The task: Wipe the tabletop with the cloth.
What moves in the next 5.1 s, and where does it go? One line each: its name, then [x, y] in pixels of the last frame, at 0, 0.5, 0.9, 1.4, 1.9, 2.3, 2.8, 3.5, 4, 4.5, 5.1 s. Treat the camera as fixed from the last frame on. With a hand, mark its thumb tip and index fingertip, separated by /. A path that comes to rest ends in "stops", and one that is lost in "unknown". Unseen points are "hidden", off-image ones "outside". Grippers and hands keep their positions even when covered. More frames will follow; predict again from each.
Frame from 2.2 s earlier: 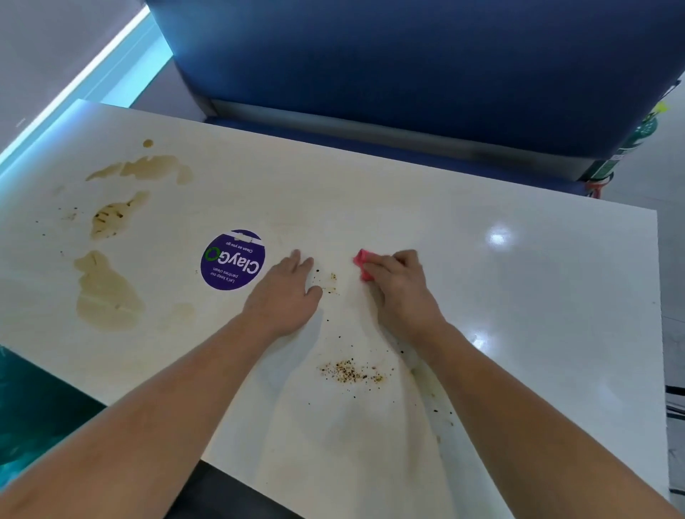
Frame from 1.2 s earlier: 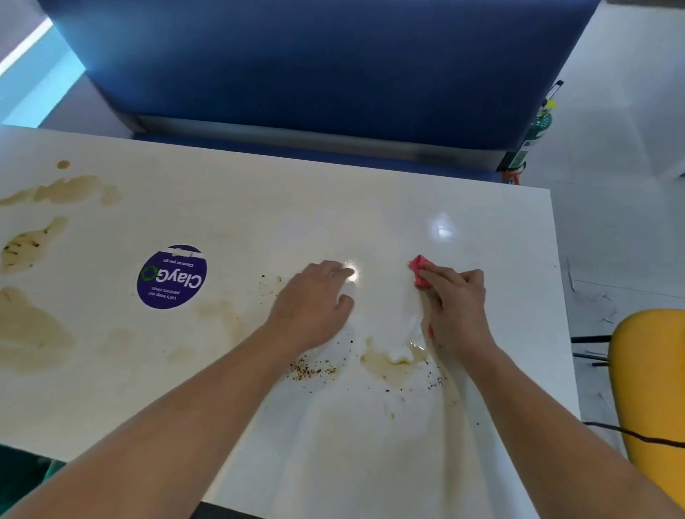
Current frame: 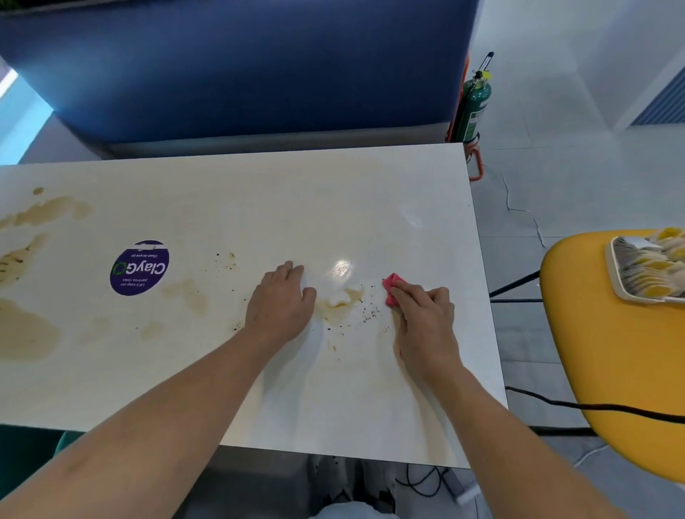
pink cleaning cloth: [392, 288] [389, 276] [380, 278] [364, 316] [355, 317] [365, 302] [344, 302] [361, 286] [325, 313] [328, 319] [326, 310]
left hand: [304, 286]/[297, 266] [302, 283]/[297, 273] [300, 285]/[299, 264] [301, 286]/[298, 265] [301, 287]/[299, 265] [302, 288]/[299, 266] [300, 287]/[299, 265] [296, 286]/[299, 265] [250, 316]/[244, 292] [214, 329]/[190, 310] [192, 319]/[187, 308]
right hand: [410, 317]/[392, 287] [403, 309]/[391, 278] [396, 304]/[381, 279] [380, 341]/[365, 326] [376, 344]/[355, 321] [387, 327]/[367, 312] [363, 320]/[342, 303] [378, 309]/[360, 289] [341, 339]/[327, 316] [343, 349]/[331, 320] [342, 338]/[330, 310]

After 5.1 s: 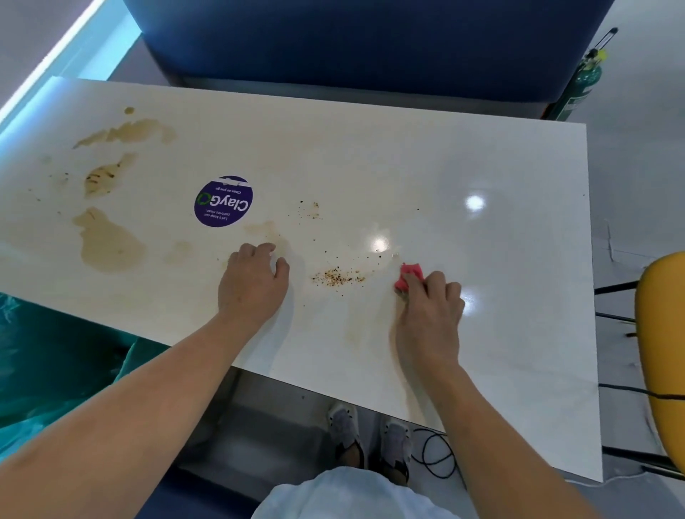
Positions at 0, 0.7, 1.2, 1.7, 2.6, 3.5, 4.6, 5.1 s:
pink cleaning cloth: [409, 275] [381, 244] [358, 242] [353, 265] [330, 285] [307, 276] [324, 299] [293, 336]
left hand: [277, 258]/[269, 247] [267, 262]/[263, 265] [261, 280]/[262, 276] [267, 257]/[264, 254] [260, 259]/[261, 258] [262, 258]/[263, 252] [260, 260]/[262, 256] [262, 265]/[263, 253]
right hand: [422, 306]/[413, 276] [396, 273]/[381, 251] [374, 267]/[359, 246] [365, 271]/[361, 268] [351, 243]/[350, 243] [328, 239]/[325, 234] [341, 261]/[340, 256] [306, 296]/[307, 288]

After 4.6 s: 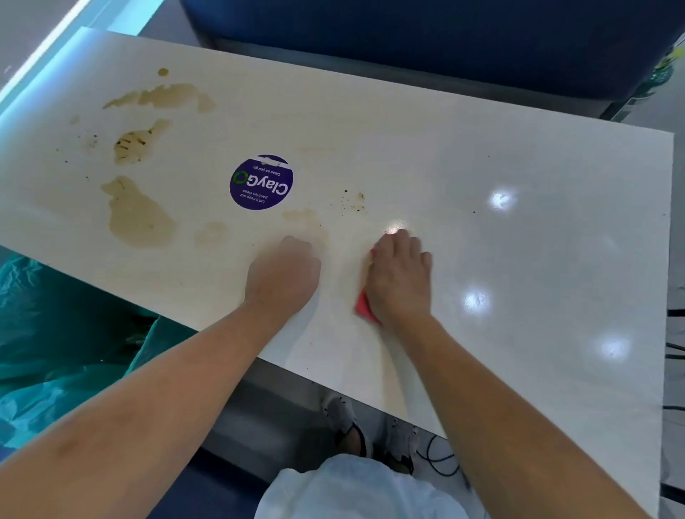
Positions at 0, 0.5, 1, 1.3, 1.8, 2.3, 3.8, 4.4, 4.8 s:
pink cleaning cloth: [365, 303] [331, 340] [364, 341] [337, 305] [360, 246] [437, 234] [362, 187] [337, 163] [325, 169]
left hand: [301, 254]/[301, 248] [303, 260]/[302, 246] [303, 262]/[303, 244] [303, 252]/[305, 231] [381, 285]/[370, 247] [436, 268]/[444, 242] [369, 218]/[368, 197] [347, 190]/[336, 165] [338, 198]/[332, 175]
right hand: [388, 264]/[386, 258] [349, 298]/[348, 289] [389, 302]/[389, 295] [348, 245]/[357, 237] [431, 226]/[435, 201] [514, 189]/[518, 176] [424, 200]/[438, 177] stops

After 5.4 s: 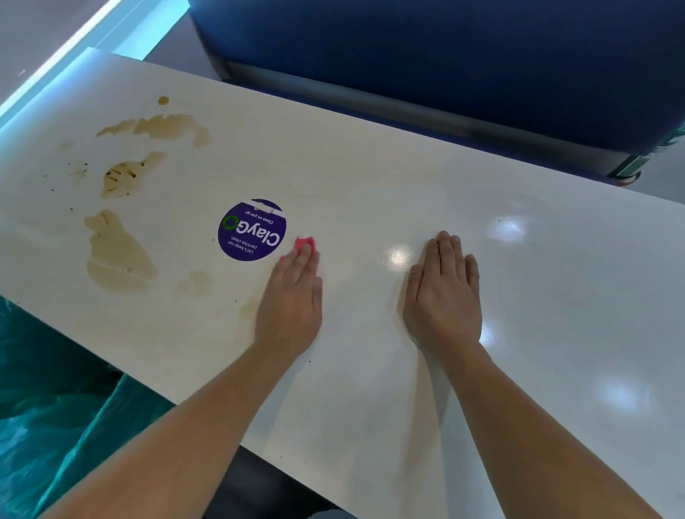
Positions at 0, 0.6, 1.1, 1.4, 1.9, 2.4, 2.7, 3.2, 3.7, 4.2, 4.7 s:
pink cleaning cloth: [305, 245] [300, 278] [353, 236] [360, 189] [333, 191] [330, 178] [302, 162] [329, 178] [327, 244] [318, 294] [327, 267]
left hand: [312, 278]/[310, 250] [311, 314]/[310, 281] [353, 268]/[361, 241] [363, 218]/[367, 191] [345, 219]/[342, 193] [342, 203]/[339, 179] [318, 181]/[307, 160] [344, 200]/[337, 177] [333, 277]/[335, 248] [307, 261]/[304, 235] [184, 278]/[182, 256]
right hand: [425, 268]/[440, 241] [399, 270]/[410, 244] [405, 220]/[412, 196] [412, 210]/[423, 188] [408, 208]/[422, 184] [404, 205]/[420, 183] [405, 206]/[421, 184] [404, 205]/[420, 183] [400, 225]/[405, 204] [349, 290]/[352, 261] [331, 277]/[341, 246]

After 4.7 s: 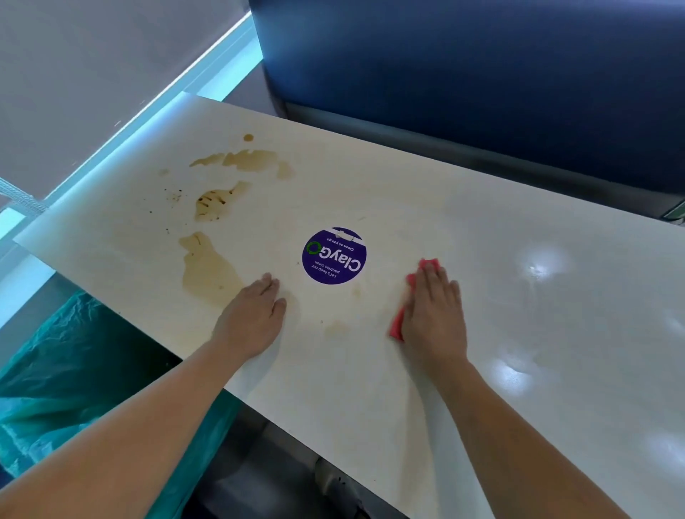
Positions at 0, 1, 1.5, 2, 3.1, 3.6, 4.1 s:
pink cleaning cloth: [410, 293] [384, 270] [340, 294] [330, 292] [306, 312] [289, 295] [271, 276]
left hand: [277, 296]/[271, 276] [275, 300]/[272, 275] [274, 297]/[273, 274] [273, 298]/[273, 274] [275, 296]/[274, 273] [212, 290]/[204, 269] [173, 304]/[170, 292]
right hand: [417, 303]/[422, 274] [384, 303]/[384, 271] [347, 315]/[341, 292] [339, 319]/[334, 292] [315, 333]/[313, 311] [300, 321]/[297, 289] [283, 306]/[281, 270]

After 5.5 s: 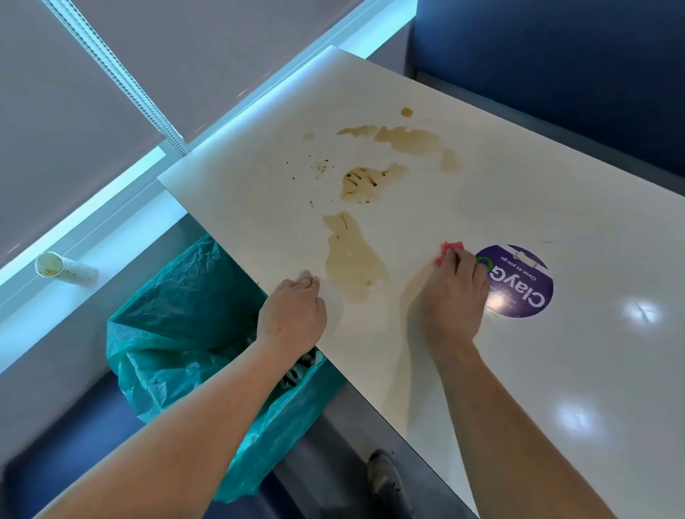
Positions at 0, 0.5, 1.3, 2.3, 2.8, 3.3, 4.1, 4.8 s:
pink cleaning cloth: [449, 251] [435, 266] [572, 200] [417, 227] [464, 297] [476, 360] [414, 283] [407, 242]
left hand: [314, 289]/[314, 266] [315, 290]/[313, 269] [424, 258]/[422, 250] [399, 256]/[409, 251] [417, 317]/[422, 302] [408, 361]/[416, 336] [363, 323]/[372, 303] [355, 283]/[354, 264]
right hand: [450, 295]/[456, 265] [439, 306]/[442, 276] [576, 206]/[577, 202] [429, 252]/[417, 246] [474, 322]/[461, 310] [485, 406]/[473, 374] [412, 340]/[410, 303] [413, 269]/[406, 248]

